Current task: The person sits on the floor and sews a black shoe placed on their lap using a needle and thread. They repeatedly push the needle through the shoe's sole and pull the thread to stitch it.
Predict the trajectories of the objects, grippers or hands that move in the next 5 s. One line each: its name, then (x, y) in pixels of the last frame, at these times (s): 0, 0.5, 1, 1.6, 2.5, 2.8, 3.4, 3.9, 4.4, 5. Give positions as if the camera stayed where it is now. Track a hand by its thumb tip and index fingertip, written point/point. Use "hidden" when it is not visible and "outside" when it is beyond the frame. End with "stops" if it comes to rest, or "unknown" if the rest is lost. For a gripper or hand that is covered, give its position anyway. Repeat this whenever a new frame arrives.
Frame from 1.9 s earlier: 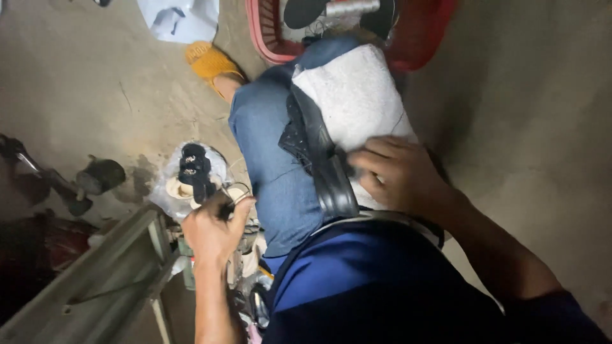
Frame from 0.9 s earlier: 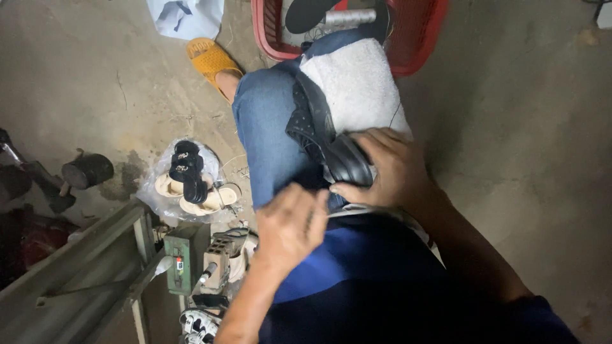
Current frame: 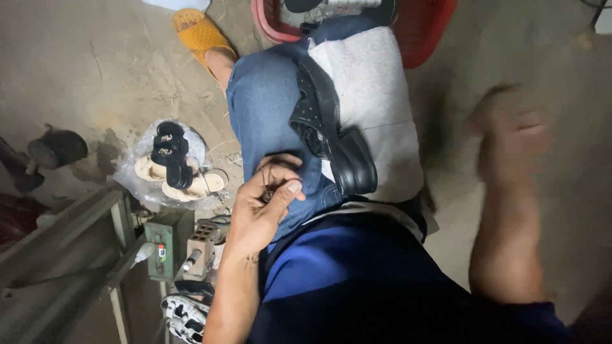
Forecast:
black heeled sandal: (330, 129) (333, 125) (347, 119) (353, 108) (341, 118) (323, 133) (322, 136) (319, 143) (321, 146) (311, 149)
stitching awl needle: (268, 189) (317, 198) (328, 186) (362, 141) (337, 148) (315, 167) (326, 154) (315, 159) (316, 163) (218, 202)
black sewing thread: (387, 126) hidden hidden (349, 122) hidden hidden hidden hidden (414, 134) (272, 174)
left hand: (297, 180)/(301, 196) (338, 186)/(347, 183) (339, 175)/(349, 174) (344, 169)/(355, 148) (320, 169)/(337, 152) (295, 188)/(316, 173) (310, 169)/(326, 160) (303, 169)/(306, 162) (308, 171)/(311, 165) (251, 205)/(218, 216)
right hand: (481, 102)/(470, 120) (361, 192)/(365, 134) (356, 175)/(374, 140) (393, 147)/(386, 156) (351, 182)/(373, 134) (331, 192)/(348, 149) (329, 203)/(349, 148) (365, 152)/(364, 158) (351, 156)/(335, 145) (349, 154)/(339, 142)

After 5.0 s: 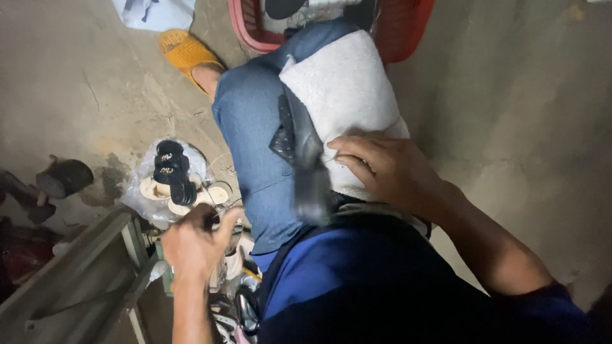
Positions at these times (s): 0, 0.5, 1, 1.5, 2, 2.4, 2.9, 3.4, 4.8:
black heeled sandal: (301, 158) (310, 152) (312, 147) (316, 146) (313, 147) (318, 145) (328, 130) (287, 128) (339, 109)
stitching awl needle: (218, 218) (259, 208) (280, 184) (285, 181) (285, 220) (321, 215) (337, 191) (232, 201) (361, 154)
black sewing thread: (268, 185) (369, 172) (299, 167) (304, 162) (372, 146) (386, 118) hidden hidden hidden
left hand: (251, 218)/(219, 231) (271, 203)/(268, 222) (294, 179)/(298, 175) (298, 175)/(305, 173) (303, 215)/(298, 225) (329, 207)/(317, 226) (345, 190)/(348, 198) (238, 203)/(230, 189) (347, 181)/(360, 162)
right hand: (340, 159)/(328, 147) (388, 189)/(379, 171) (325, 222)/(332, 144) (328, 218)/(337, 154) (477, 143)/(469, 175) (344, 213)/(350, 154) (356, 191)/(366, 146) (387, 183)/(364, 135) (382, 159)/(384, 142)

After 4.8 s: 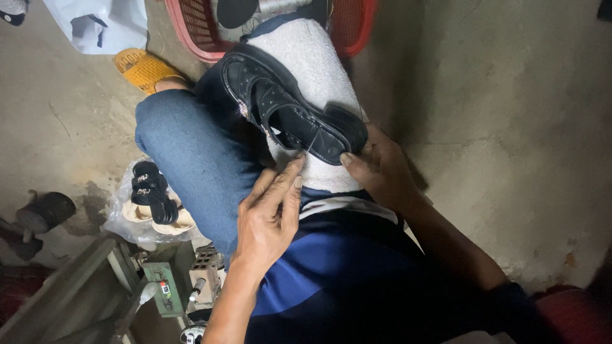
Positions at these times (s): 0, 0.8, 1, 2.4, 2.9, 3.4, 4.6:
black heeled sandal: (290, 107) (251, 146) (251, 146) (225, 217) (225, 205) (209, 165) (236, 146)
stitching awl needle: (308, 149) (260, 193) (264, 190) (211, 259) hidden hidden (234, 180)
black sewing thread: hidden hidden hidden (356, 109) (343, 52) (343, 52) (348, 96)
left hand: (297, 178)/(307, 157) (247, 229)/(253, 201) (252, 226)/(254, 199) (207, 261)/(216, 247) (197, 242)/(207, 231) (180, 207)/(187, 201) (230, 184)/(234, 194)
right hand: (340, 151)/(341, 134) (286, 210)/(287, 161) (287, 212)/(294, 156) (420, 124)/(433, 134) (263, 225)/(244, 193) (239, 191)/(238, 105) (294, 176)/(299, 171)

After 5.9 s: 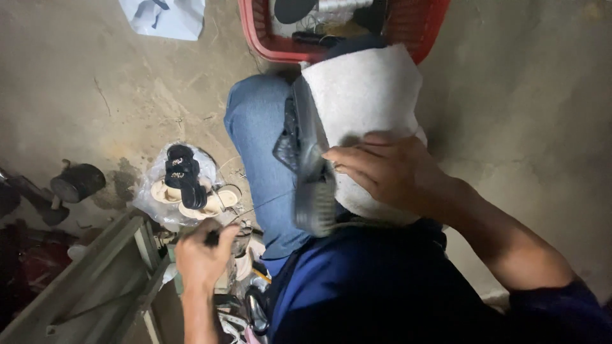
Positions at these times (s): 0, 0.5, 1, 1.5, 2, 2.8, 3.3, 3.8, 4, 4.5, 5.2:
black heeled sandal: (306, 158) (306, 155) (305, 163) (319, 153) (337, 146) (285, 178) (285, 178) (285, 178) (294, 198) (322, 178) (411, 198)
stitching awl needle: (218, 234) (258, 217) (271, 222) (270, 201) (306, 188) (265, 214) (263, 214) (278, 227) (297, 233) (334, 224) (267, 212)
black sewing thread: (266, 201) (293, 178) (396, 163) (296, 179) (296, 185) (295, 196) (275, 200) (311, 205) hidden hidden hidden
left hand: (245, 227)/(231, 226) (272, 212)/(260, 233) (292, 212)/(298, 209) (293, 186)/(287, 200) (320, 179)/(328, 162) (287, 202)/(290, 201) (289, 206)/(291, 204) (302, 221)/(309, 222) (315, 224)/(322, 226) (340, 215)/(348, 217) (277, 210)/(270, 194)
right hand: (345, 166)/(329, 153) (414, 184)/(402, 196) (308, 248)/(316, 168) (329, 214)/(338, 144) (343, 210)/(353, 137) (297, 198)/(292, 189) (351, 186)/(344, 152) (408, 175)/(416, 161) (359, 226)/(366, 161) (354, 222)/(368, 175) (408, 215)/(385, 162)

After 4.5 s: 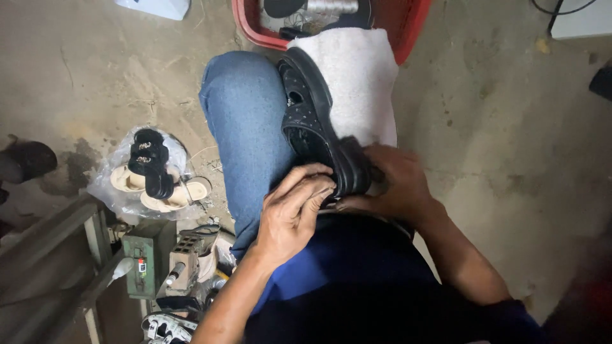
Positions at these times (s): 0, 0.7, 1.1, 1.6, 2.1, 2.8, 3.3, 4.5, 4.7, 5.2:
black heeled sandal: (320, 126) (386, 143) (399, 119) (398, 113) (377, 116) (336, 105) (330, 106) (302, 141) (289, 145) (303, 144)
stitching awl needle: (320, 196) (250, 187) (358, 168) (386, 153) (350, 165) (327, 153) (326, 151) (268, 175) (254, 184) (249, 176)
black sewing thread: hidden hidden hidden hidden hidden hidden (406, 121) (406, 121) (328, 171) (411, 125)
left hand: (327, 187)/(335, 191) (261, 185)/(254, 169) (339, 205)/(346, 177) (366, 185)/(375, 164) (329, 198)/(336, 174) (303, 177)/(323, 154) (331, 161)/(326, 151) (271, 179)/(275, 175) (262, 182)/(268, 176) (261, 178)/(265, 173)
right hand: (336, 204)/(353, 159) (391, 192)/(371, 143) (392, 163)/(388, 126) (393, 162)/(390, 126) (361, 182)/(375, 138) (330, 194)/(353, 148) (326, 196)/(352, 148) (336, 178)/(325, 146) (347, 179)/(339, 176) (349, 166)/(337, 156)

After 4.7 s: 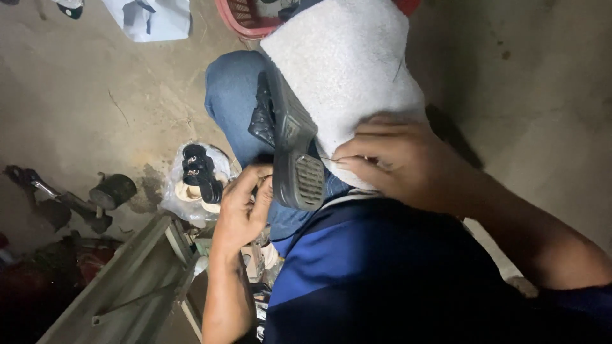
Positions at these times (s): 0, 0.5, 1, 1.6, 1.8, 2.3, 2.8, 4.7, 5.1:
black heeled sandal: (287, 139) (290, 136) (292, 136) (295, 142) (299, 137) (287, 143) (303, 127) (318, 105) (320, 93)
stitching awl needle: (263, 183) (256, 177) (281, 174) (277, 189) (296, 181) (230, 227) (256, 193) (297, 193) (290, 175)
black sewing thread: (327, 159) (407, 85) (334, 138) (338, 144) (391, 94) (260, 193) (358, 146) (393, 95) (390, 112)
left hand: (270, 181)/(277, 173) (268, 177)/(274, 170) (283, 185)/(289, 173) (297, 200)/(275, 188) (309, 195)/(296, 171) (251, 223)/(234, 242) (269, 191)/(261, 214) (322, 182)/(328, 178) (317, 166)/(324, 158)
right hand: (343, 165)/(336, 163) (339, 151)/(324, 144) (379, 139)/(353, 126) (354, 163)/(339, 160) (362, 169)/(348, 165) (353, 142)/(335, 146) (408, 157)/(387, 169) (465, 62)/(477, 81) (426, 112)/(440, 88)

